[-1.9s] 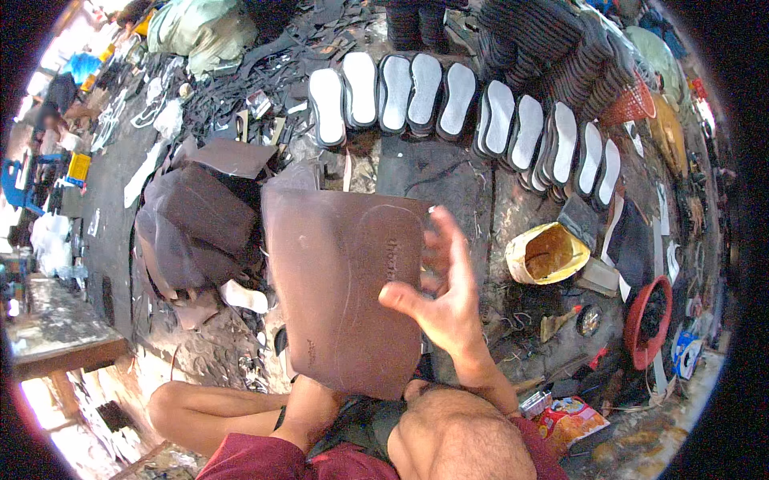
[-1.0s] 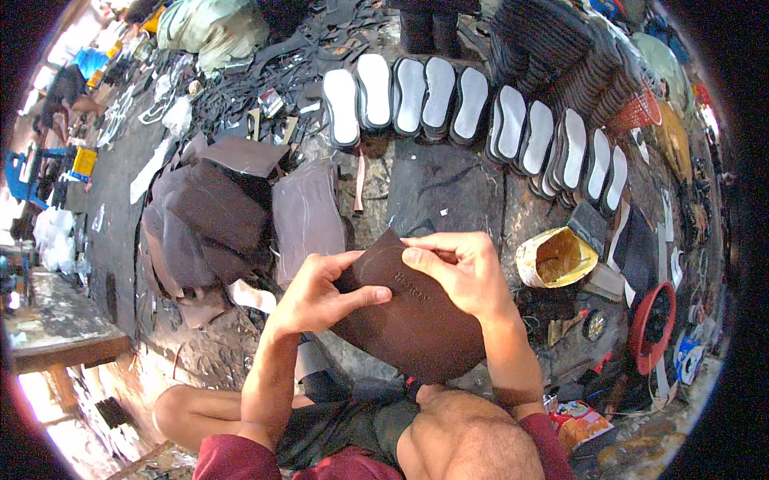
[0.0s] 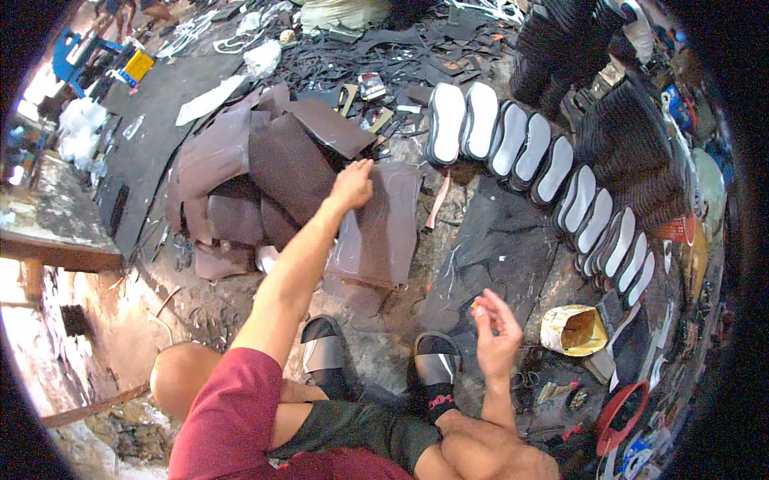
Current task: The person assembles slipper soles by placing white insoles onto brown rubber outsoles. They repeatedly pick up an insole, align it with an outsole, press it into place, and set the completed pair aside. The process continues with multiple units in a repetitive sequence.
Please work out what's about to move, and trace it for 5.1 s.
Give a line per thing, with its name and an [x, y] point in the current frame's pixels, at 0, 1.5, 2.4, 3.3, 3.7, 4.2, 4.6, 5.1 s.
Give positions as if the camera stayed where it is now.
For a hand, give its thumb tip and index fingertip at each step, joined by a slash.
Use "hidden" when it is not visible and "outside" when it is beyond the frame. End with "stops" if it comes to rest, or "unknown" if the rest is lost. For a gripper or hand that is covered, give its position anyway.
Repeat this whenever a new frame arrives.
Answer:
brown rubber sheet: [377, 224] [435, 286] [474, 289] [487, 259] [480, 277] stops
black sole with white insole: [620, 242] [620, 242] [626, 237] [641, 232] [552, 268] [473, 307] stops
left hand: [370, 181]/[369, 162] [433, 216]/[435, 222] [440, 291]/[435, 260] [480, 248]/[480, 240] [501, 275]/[497, 255] [434, 292]/[424, 279] stops
right hand: [480, 308]/[486, 292] [468, 281]/[469, 268] [608, 252]/[621, 257] [643, 236]/[634, 238] [552, 276]/[564, 255] [506, 327]/[516, 315] [503, 326]/[514, 314] [498, 325]/[517, 320]

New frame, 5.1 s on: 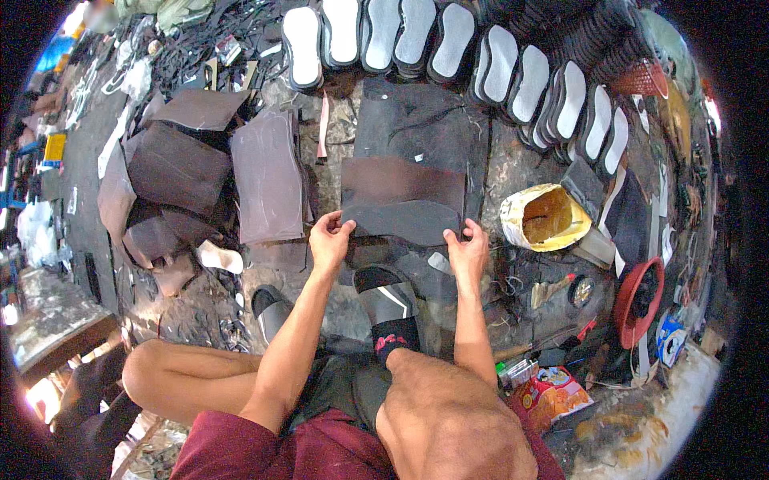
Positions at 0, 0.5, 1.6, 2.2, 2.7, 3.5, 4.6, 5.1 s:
brown rubber sheet: [402, 188] [382, 227] [339, 257] [368, 240] [408, 208] stops
black sole with white insole: [401, 222] hidden hidden hidden [410, 173] stops
black sole with white insole: [571, 102] [571, 102] [571, 102] [571, 102] [571, 102] [571, 102] [575, 89] [597, 89]
left hand: [351, 222]/[340, 213] [341, 194]/[354, 191] [307, 209]/[339, 184] [368, 218]/[357, 194] [420, 242]/[418, 213] [371, 243]/[369, 225] [394, 231]/[394, 211] [444, 215]/[443, 190]
right hand: [447, 233]/[469, 220] [434, 275]/[442, 262] [391, 241]/[421, 180] [407, 195]/[419, 169] [475, 178]/[499, 158] [545, 117]/[579, 111] [553, 113]/[582, 110] [584, 103]/[601, 103]

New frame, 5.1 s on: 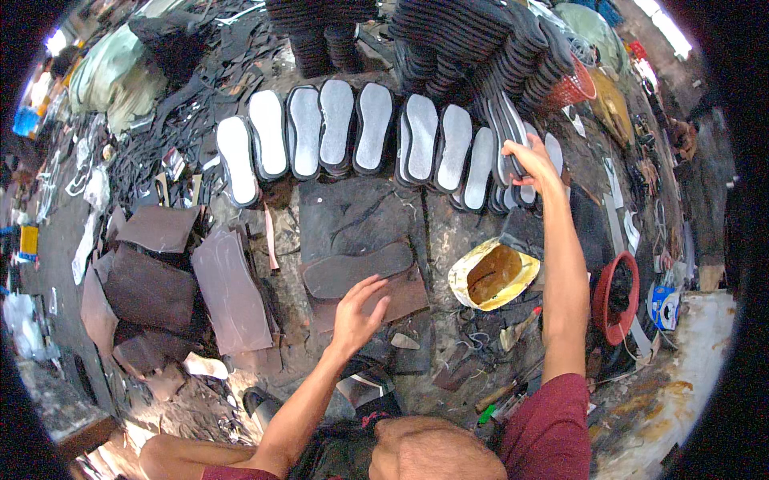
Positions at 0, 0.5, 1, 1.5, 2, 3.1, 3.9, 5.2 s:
black sole with white insole: [514, 130] [512, 172] [595, 203] [353, 251] [208, 276] [212, 269] stops
black sole with white insole: hidden hidden hidden [335, 254] [209, 322] [229, 318] stops
black sole with white insole: hidden hidden hidden [319, 269] [218, 347] [369, 226] [370, 302] [365, 299]
black sole with white insole: hidden [461, 180] [473, 167] [466, 170] stops
left hand: [390, 301]/[384, 279] [429, 246]/[424, 209] [464, 211]/[440, 193] [338, 299]/[327, 261] [210, 352]/[220, 329] [243, 353]/[210, 340] [325, 314]/[315, 302] [321, 314]/[313, 301]
right hand: [503, 150]/[523, 139] [510, 233]/[527, 183] [572, 261]/[591, 226] [378, 319]/[390, 255] [228, 316]/[223, 273] [379, 284]/[376, 254] [417, 287]/[422, 267] [412, 286]/[425, 275]

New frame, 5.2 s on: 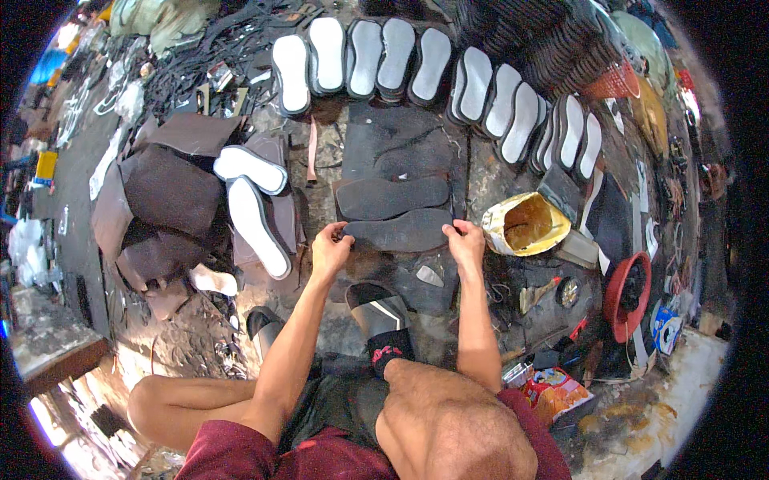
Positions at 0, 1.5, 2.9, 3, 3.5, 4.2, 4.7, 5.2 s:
brown rubber sheet: [396, 215] [295, 291] [151, 197] [131, 205] [116, 215] stops
black sole with white insole: [250, 169] [250, 169] [250, 169] [244, 168] [293, 152] [294, 168] stops
black sole with white insole: [257, 228] [257, 228] [257, 228] [257, 228] [258, 233] [313, 263] [339, 235] [319, 207]
left hand: [351, 237]/[344, 224] [283, 224]/[329, 173] [114, 253]/[121, 244] [122, 264]/[127, 258] [268, 238]/[260, 228] [304, 258]/[305, 229] [314, 279]/[317, 253] [313, 280]/[298, 234]
right hand: [446, 227]/[459, 220] [373, 249]/[415, 208] [284, 149]/[289, 121] [268, 175]/[264, 145] [323, 183]/[326, 152] [306, 227]/[317, 180] [355, 161]/[350, 141] [340, 172]/[372, 124]

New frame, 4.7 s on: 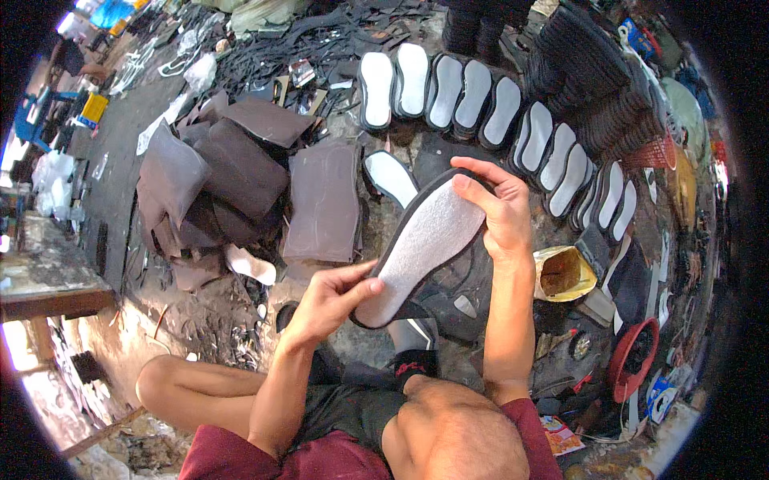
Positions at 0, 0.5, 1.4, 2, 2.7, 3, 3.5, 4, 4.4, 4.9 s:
brown rubber sheet: [323, 202] [323, 202] [334, 201] [335, 204] [405, 253] [465, 200] [473, 204] [465, 213] [452, 219] [443, 220]
black sole with white insole: [392, 179] [392, 179] [404, 192] [493, 292] [496, 286] [496, 286] [497, 285] [589, 283] [578, 255] [551, 219]
black sole with white insole: [423, 247] [403, 219] [367, 307] stops
left hand: [383, 283]/[386, 261] [380, 284]/[370, 239] [317, 190]/[298, 189] [307, 159]/[310, 146] [409, 286]/[409, 268] [417, 193]/[403, 187] [479, 219]/[461, 201] [433, 190]/[421, 164] [435, 237]/[447, 220] [455, 176]/[453, 191]
right hand: [449, 187]/[445, 168] [431, 193]/[458, 157] [417, 252]/[425, 224] [486, 330]/[519, 302] [430, 244]/[426, 216] [515, 189]/[522, 172] [479, 298]/[514, 260] [588, 313]/[629, 276] [599, 292]/[638, 260] [588, 260]/[616, 229]

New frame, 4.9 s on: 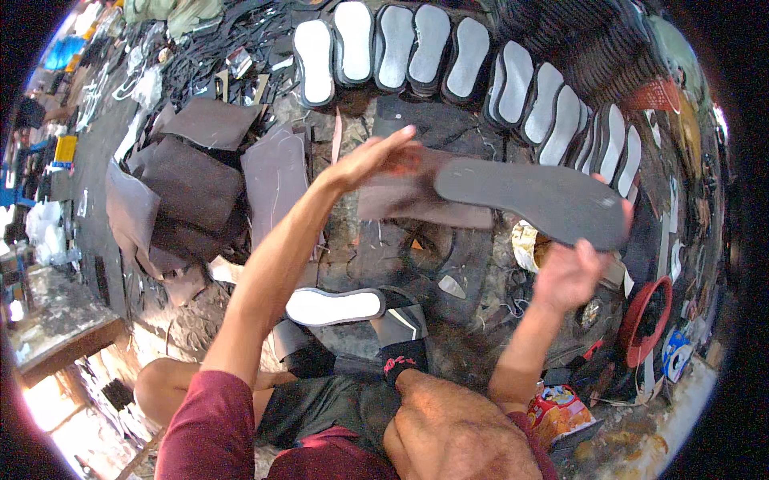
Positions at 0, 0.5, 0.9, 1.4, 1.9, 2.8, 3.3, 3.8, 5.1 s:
brown rubber sheet: [418, 192] [424, 172] [424, 172] [428, 175] [450, 191] [433, 234] [420, 214] [411, 201] [326, 272]
black sole with white insole: [535, 199] [424, 207] [425, 208] [435, 208] [435, 205] [435, 196] [409, 181] [409, 181] hidden
black sole with white insole: [335, 306] [335, 306] [335, 306] [335, 306] [335, 306] [336, 309] [403, 231] [411, 222] hidden
left hand: [417, 145]/[424, 159] [372, 206]/[361, 198] [371, 209]/[358, 201] [410, 223]/[420, 206] [422, 207]/[434, 195] [362, 302]/[350, 259] [363, 246]/[330, 189] [367, 217]/[356, 197] [327, 160]/[342, 174]
right hand: [588, 245]/[623, 199] [467, 219]/[483, 196] [465, 219]/[481, 197] [464, 217]/[480, 197] [476, 256]/[501, 237] [512, 217]/[521, 202] [484, 226]/[479, 206] [456, 224]/[469, 205] [385, 336]/[384, 307]

